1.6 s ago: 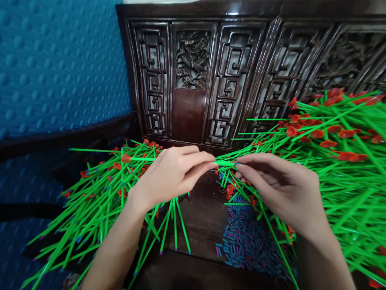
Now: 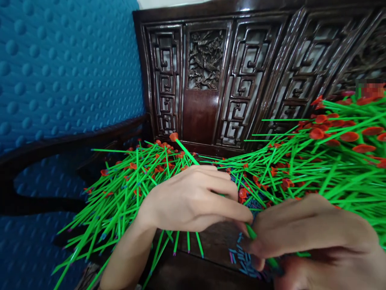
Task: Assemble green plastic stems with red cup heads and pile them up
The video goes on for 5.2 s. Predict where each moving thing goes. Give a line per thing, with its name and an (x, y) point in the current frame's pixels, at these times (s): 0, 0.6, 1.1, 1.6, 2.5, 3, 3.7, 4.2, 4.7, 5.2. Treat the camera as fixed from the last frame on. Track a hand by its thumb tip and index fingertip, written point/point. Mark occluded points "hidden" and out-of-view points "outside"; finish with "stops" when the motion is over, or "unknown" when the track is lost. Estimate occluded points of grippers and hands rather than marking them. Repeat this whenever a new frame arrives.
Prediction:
green stem with red cup head: (211, 182) (219, 129) (222, 161) (229, 192) (238, 200) (230, 200) (210, 182) (200, 178) (167, 173) hidden
small blue plastic plug: hidden hidden hidden hidden hidden hidden (218, 238) (223, 244) hidden hidden
left hand: (243, 215)/(246, 224) (227, 152)/(218, 142) (223, 155)/(212, 111) (238, 174)/(241, 161) (245, 186)/(248, 183) (247, 191)/(252, 184) (209, 143)/(213, 134) (184, 128)/(185, 121) (156, 143)/(166, 132) (162, 149)/(166, 142)
right hand: (269, 289)/(250, 257) (229, 224)/(225, 221) (218, 209)/(218, 200) (214, 218)/(214, 219) (216, 217)/(215, 220) (213, 217)/(215, 222) (216, 238)/(216, 219) (214, 225)/(217, 221) (231, 198)/(229, 198) (233, 202)/(227, 193)

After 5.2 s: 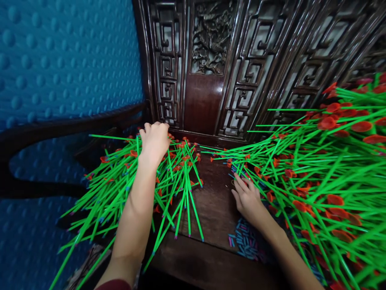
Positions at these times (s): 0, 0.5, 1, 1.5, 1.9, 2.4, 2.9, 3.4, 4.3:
green stem with red cup head: hidden hidden (232, 163) (223, 164) (222, 148) (203, 117) (159, 136) (175, 142) (180, 142)
left hand: (164, 135)/(168, 129) (197, 137)/(201, 134) (226, 181)/(227, 173) (214, 170)/(210, 164) (210, 140)/(211, 143) (181, 96)/(186, 92) (228, 144)/(253, 134) (249, 163)/(244, 169) (243, 165)/(241, 170)
right hand: (234, 190)/(228, 182) (240, 187)/(243, 173) (230, 200)/(222, 194) (232, 193)/(225, 195) (217, 225)/(223, 217) (233, 232)/(226, 225) (229, 221)/(237, 223) (254, 160)/(280, 175) (254, 164)/(266, 162)

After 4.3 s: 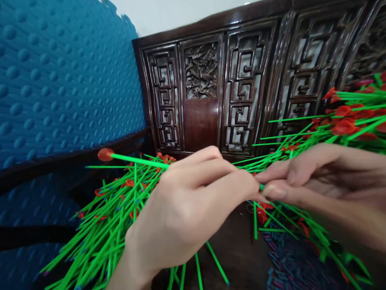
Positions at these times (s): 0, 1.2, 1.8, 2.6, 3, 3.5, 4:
green stem with red cup head: (169, 167) (229, 191) (230, 199) (234, 202) (233, 204) (242, 209) (127, 166)
left hand: (251, 191)/(251, 200) (225, 165)/(254, 159) (242, 175)/(252, 165) (246, 182)/(260, 173) (247, 183)/(258, 171) (261, 208)/(275, 158) (160, 151)/(161, 144)
right hand: (267, 189)/(283, 186) (227, 229)/(219, 218) (224, 228)/(221, 220) (223, 229)/(221, 225) (223, 226)/(223, 223) (222, 230)/(224, 229) (269, 225)/(251, 218)

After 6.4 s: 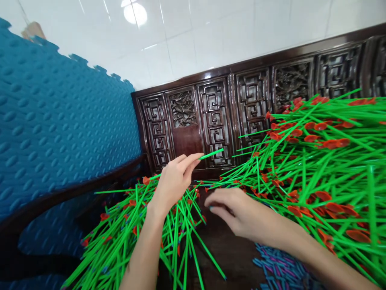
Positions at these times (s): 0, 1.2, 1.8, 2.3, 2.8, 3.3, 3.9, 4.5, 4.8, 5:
green stem with red cup head: (184, 164) (193, 164) (193, 165) (193, 167) (193, 167) (195, 168) (194, 168) (197, 159) (190, 161) (201, 179)
small blue plastic plug: (211, 209) (236, 158) (236, 162) (235, 165) (236, 164) (238, 165) (237, 165) hidden hidden hidden
left hand: (196, 163)/(204, 155) (204, 166)/(211, 161) (203, 167)/(212, 162) (204, 169)/(212, 164) (204, 169)/(212, 164) (204, 169)/(213, 164) (203, 169)/(212, 165) (205, 168)/(210, 164) (192, 153)/(192, 151) (202, 159)/(188, 139)
right hand: (214, 211)/(206, 213) (233, 162)/(235, 160) (233, 164)/(234, 163) (231, 168)/(234, 166) (233, 168)/(234, 165) (234, 170)/(235, 167) (233, 170)/(234, 168) (230, 191)/(233, 188) (208, 213)/(210, 214) (214, 223)/(210, 220)

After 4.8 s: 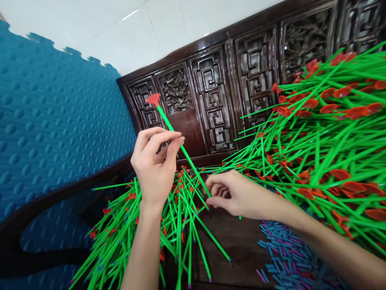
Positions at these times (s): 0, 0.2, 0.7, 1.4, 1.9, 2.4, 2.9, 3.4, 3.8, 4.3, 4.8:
green stem with red cup head: (182, 148) (198, 166) (216, 181) (219, 185) (210, 189) hidden hidden hidden hidden hidden hidden
green stem with red cup head: (240, 217) (240, 217) (240, 217) (240, 217) (240, 217) (240, 217) (239, 195) (225, 162) (221, 179) (208, 157) (201, 159)
left hand: (181, 139)/(181, 136) (194, 145)/(174, 121) (216, 166)/(218, 149) (221, 166)/(224, 149) (214, 167)/(208, 140) (169, 182)/(174, 170) (169, 182)/(167, 177) (174, 175)/(171, 163) (208, 166)/(210, 160) (202, 160)/(208, 154) (201, 159)/(205, 155)
right hand: (208, 202)/(210, 203) (216, 209)/(212, 206) (216, 212)/(220, 207) (218, 209)/(222, 208) (205, 219)/(216, 221) (242, 204)/(239, 204) (246, 211)/(240, 209) (223, 176)/(214, 159) (214, 164)/(212, 163) (213, 197)/(218, 194) (265, 248)/(253, 246)

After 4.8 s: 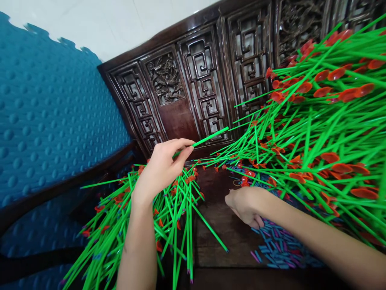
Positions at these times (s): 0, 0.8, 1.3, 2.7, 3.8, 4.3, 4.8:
green stem with red cup head: (190, 147) (178, 153) (183, 151) (164, 154) (162, 157) (167, 134) (188, 162)
left hand: (194, 149)/(198, 145) (189, 150)/(194, 148) (190, 150)/(196, 147) (175, 153)/(184, 154) (175, 155)/(186, 155) (184, 146)/(182, 138) (193, 140)/(175, 110)
right hand: (258, 231)/(247, 230) (210, 162)/(206, 163) (219, 133)/(222, 138) (205, 155)/(206, 167) (205, 155)/(208, 153) (197, 176)/(206, 185) (204, 203)/(205, 207)

